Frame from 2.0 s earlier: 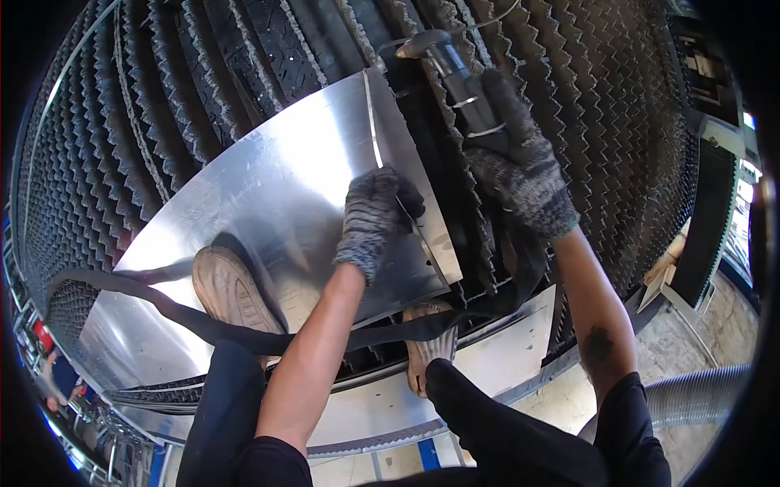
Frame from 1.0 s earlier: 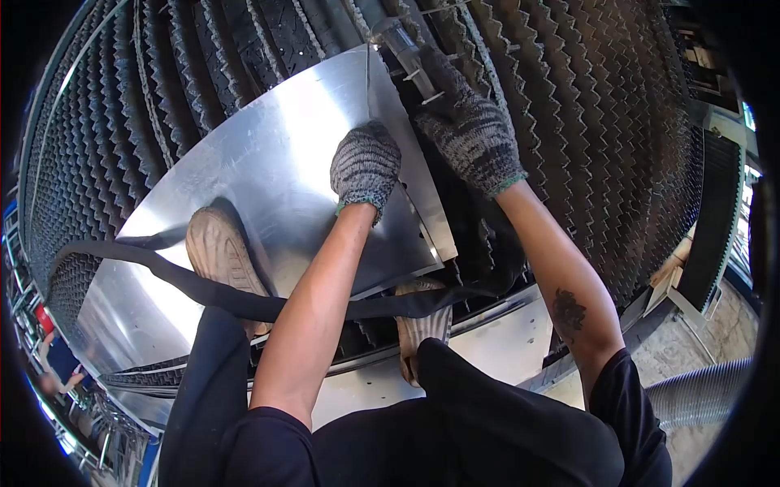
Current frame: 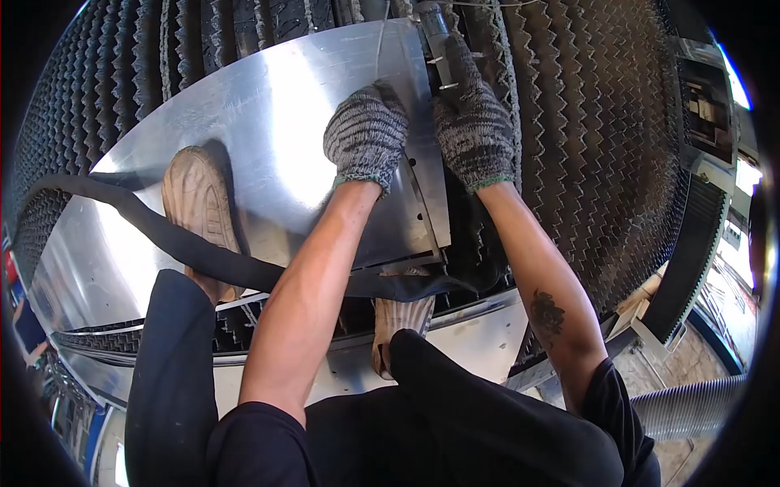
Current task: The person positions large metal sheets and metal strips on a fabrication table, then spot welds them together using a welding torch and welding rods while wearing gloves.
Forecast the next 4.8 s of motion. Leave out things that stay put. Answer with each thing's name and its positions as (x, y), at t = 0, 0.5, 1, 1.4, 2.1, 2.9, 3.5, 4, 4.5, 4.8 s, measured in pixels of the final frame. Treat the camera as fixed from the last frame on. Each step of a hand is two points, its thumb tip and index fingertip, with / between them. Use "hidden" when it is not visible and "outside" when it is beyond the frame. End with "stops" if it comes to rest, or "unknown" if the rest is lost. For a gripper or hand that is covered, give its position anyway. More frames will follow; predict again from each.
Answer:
thin narrow metal strip: (384, 110) (392, 123) stops
left hand: (384, 85)/(379, 107) (473, 134)/(441, 101) (476, 116)/(448, 85) (470, 119)/(443, 87) (468, 123)/(439, 92) (467, 125)/(433, 87) (470, 132)/(441, 90) (467, 132)/(441, 96) (473, 138)/(446, 100) (481, 148)/(453, 96)
right hand: (446, 103)/(456, 47) (446, 104)/(460, 49) (467, 104)/(468, 71) (456, 102)/(456, 81) (444, 106)/(450, 82) (451, 104)/(454, 78) (460, 110)/(455, 84) (459, 107)/(455, 81) (452, 119)/(460, 78) (458, 111)/(476, 66)

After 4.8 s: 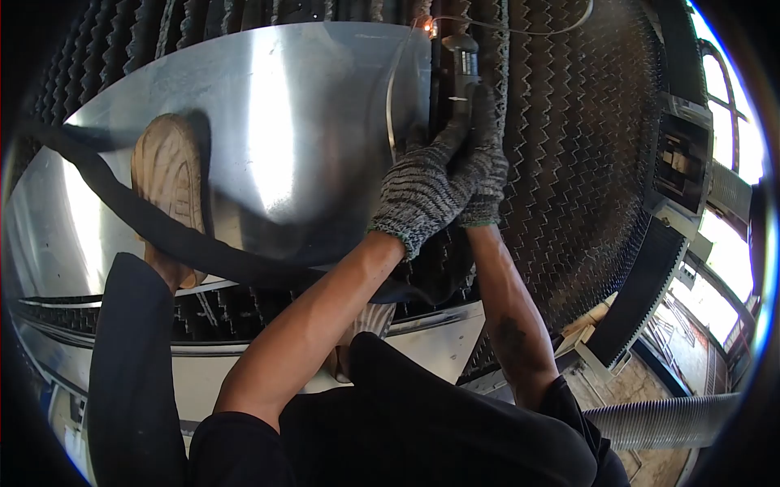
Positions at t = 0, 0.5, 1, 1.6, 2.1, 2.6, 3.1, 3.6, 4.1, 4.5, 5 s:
welding torch with black sleeved cable: (464, 88) (455, 85) (449, 87) (452, 90) (468, 85) (439, 91) (445, 94) (450, 101) (387, 110) (282, 127) (268, 130)
left hand: (475, 171)/(457, 117) (468, 160)/(447, 115) (458, 154)/(436, 116) (459, 157)/(440, 113) (474, 164)/(460, 115) (447, 152)/(428, 130) (444, 152)/(425, 135) (445, 157)/(442, 135) (372, 107)/(375, 114) (246, 81)/(259, 69) (224, 87)/(244, 74)
right hand: (458, 132)/(485, 93) (460, 127)/(467, 99) (440, 129)/(453, 97) (444, 127)/(456, 109) (465, 127)/(485, 94) (426, 133)/(444, 107) (436, 139)/(438, 104) (438, 150)/(449, 126) (428, 173)/(440, 107) outside (556, 28)/(562, 28)

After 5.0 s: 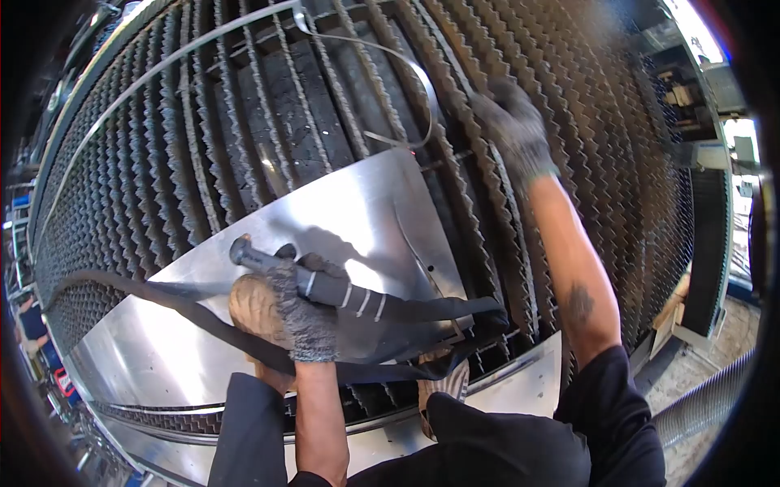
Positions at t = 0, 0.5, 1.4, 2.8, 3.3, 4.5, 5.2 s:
right hand: (483, 100)/(494, 87) (730, 226)/(488, 123) unknown

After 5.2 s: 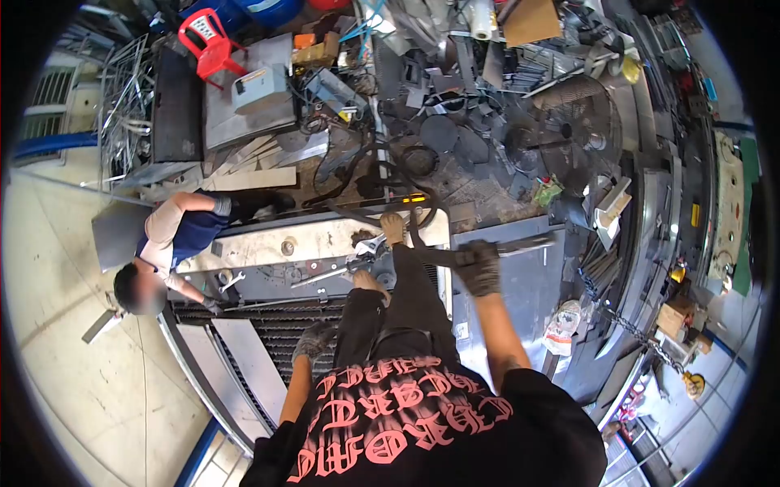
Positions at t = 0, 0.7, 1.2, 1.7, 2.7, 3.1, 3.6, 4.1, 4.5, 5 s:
welding torch with black sleeved cable: (497, 251) (516, 344) (521, 365) (574, 251) (414, 105) hidden hidden hidden hidden hidden
left hand: (333, 331)/(329, 328) (294, 347)/(296, 343) (277, 361)/(278, 358) (308, 361)/(312, 364) (374, 273)/(375, 278) (383, 292)/(388, 293) (401, 334)/(404, 332) (389, 369)/(392, 365) (412, 406)/(416, 401) (443, 438)/(444, 435)
right hand: (475, 248)/(474, 250) (478, 322)/(489, 318) (484, 335)/(496, 331) (521, 228)/(533, 222) (414, 119)/(411, 115) (415, 224)/(412, 221) (401, 235)/(402, 227) (366, 328)/(365, 321) (363, 358)/(361, 349) (342, 413)/(341, 406)

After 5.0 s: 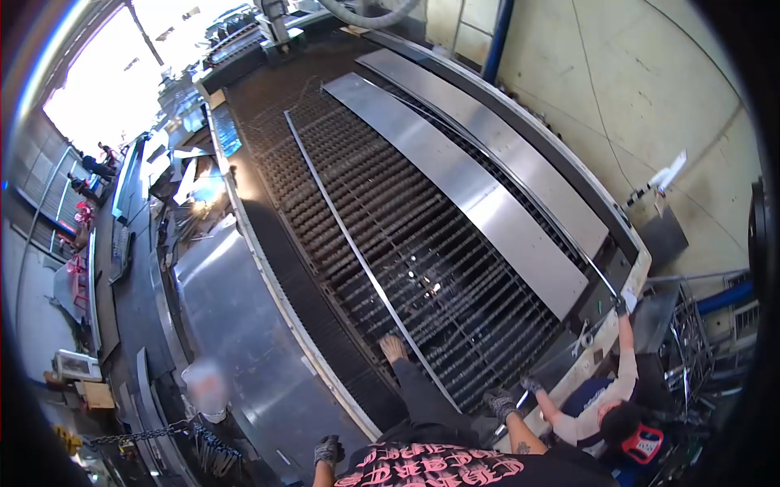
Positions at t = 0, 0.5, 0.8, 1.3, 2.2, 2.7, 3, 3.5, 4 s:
long bent metal strip with curled end: (341, 225) (341, 225) (341, 225) (341, 225) (341, 225) (341, 225) (341, 225) (273, 125) (271, 104)
left hand: (334, 435)/(334, 436) (265, 299)/(270, 304) (253, 284)/(257, 288) (217, 140)/(218, 144) (206, 113)/(207, 118) (237, 124)/(238, 127) (245, 143)/(246, 145) (267, 120)/(268, 125) (276, 99)/(276, 101)
right hand: (484, 392)/(485, 390) (403, 256)/(406, 257) (340, 171)/(346, 175) (325, 138)/(329, 140) (268, 71)/(274, 73) (272, 99)/(272, 98) (287, 107)/(289, 105) (269, 124)/(276, 126) (267, 106)/(272, 107)

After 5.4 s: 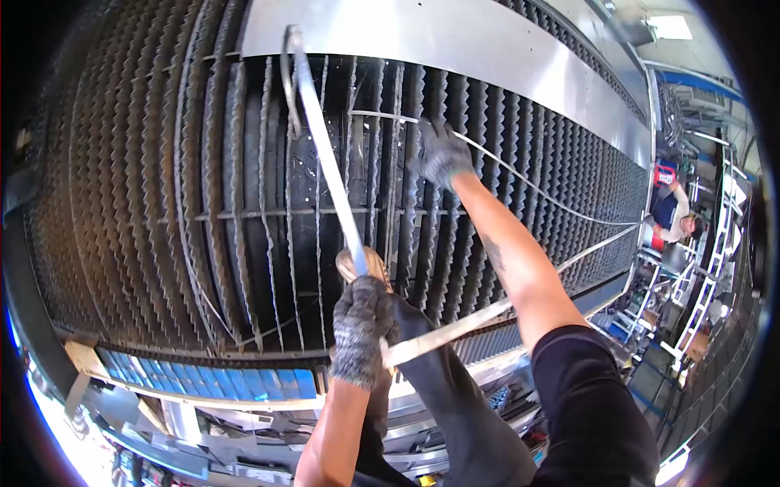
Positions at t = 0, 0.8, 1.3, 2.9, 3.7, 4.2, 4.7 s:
long bent metal strip with curled end: (457, 329) (670, 271) (744, 294) (728, 238) (706, 230) (693, 229) (684, 219)
thin narrow metal strip: (536, 189) (689, 254) (751, 287) (714, 240) (704, 222) (692, 220) (688, 216)
right hand: (411, 163)/(426, 124) (744, 283)/(741, 257) unknown

